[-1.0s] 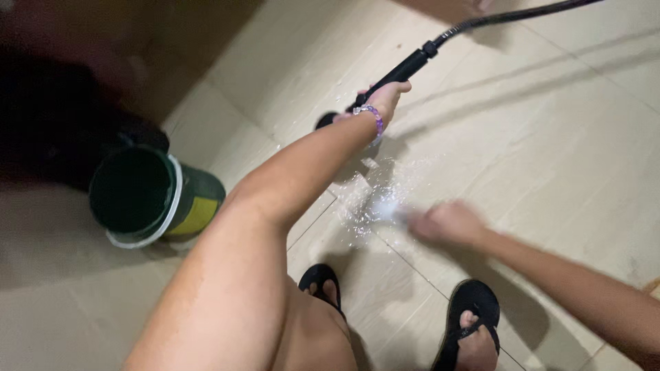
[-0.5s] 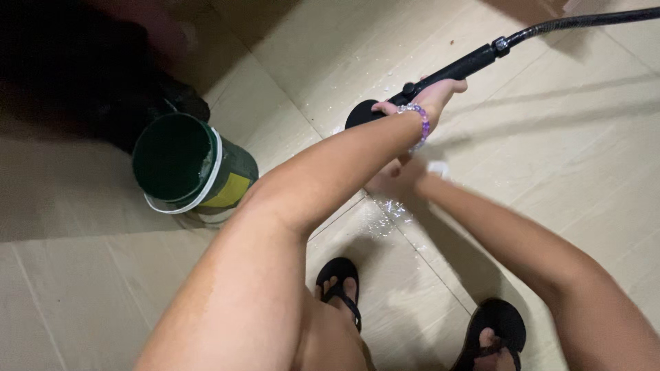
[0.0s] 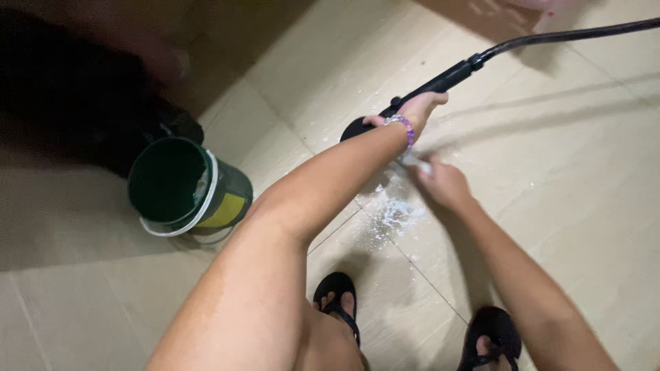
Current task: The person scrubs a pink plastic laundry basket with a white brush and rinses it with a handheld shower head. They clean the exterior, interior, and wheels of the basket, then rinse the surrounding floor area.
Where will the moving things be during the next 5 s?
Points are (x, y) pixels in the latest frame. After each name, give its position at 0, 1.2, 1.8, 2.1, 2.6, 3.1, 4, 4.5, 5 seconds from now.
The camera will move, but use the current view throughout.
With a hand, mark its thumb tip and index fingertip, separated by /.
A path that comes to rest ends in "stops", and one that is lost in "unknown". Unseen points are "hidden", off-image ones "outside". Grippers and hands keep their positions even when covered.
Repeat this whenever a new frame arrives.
black handheld shower head: (396, 106) (506, 136) (635, 72) outside (612, 80) outside (541, 59) (460, 129) (476, 92)
white scrub brush: (412, 162) (494, 154) (494, 154) (486, 165) (466, 110) (331, 92) (291, 84) (265, 99) (250, 117)
left hand: (395, 121)/(424, 102) (503, 113)/(529, 114) (525, 210)/(520, 205) (473, 187)/(496, 168) (463, 113)/(471, 99) (324, 95)/(336, 90) (290, 97)/(307, 74) (269, 111)/(275, 84) (249, 117)/(267, 108)
right hand: (415, 168)/(426, 157) (612, 142)/(548, 98) outside outside (615, 136)/(620, 127) (614, 19)/outside (525, 106)/(540, 108) (487, 157)/(489, 158) (490, 126)/(488, 123)

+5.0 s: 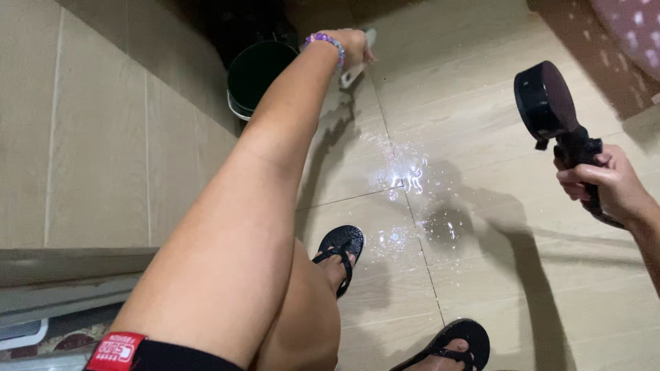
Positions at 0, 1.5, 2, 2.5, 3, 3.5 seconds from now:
black handheld shower head: (570, 139) outside outside outside outside outside
white scrub brush: (359, 60) (465, 61) (502, 74) (494, 68) (490, 64) (501, 53)
left hand: (354, 61)/(371, 61) (466, 54)/(468, 65) (457, 89)/(468, 77) (454, 85)/(464, 73) (448, 78)/(462, 70) (495, 65)/(487, 74)
right hand: (564, 175)/(564, 172) (630, 150)/(642, 150) outside outside (658, 137)/outside (634, 144)/(648, 150)

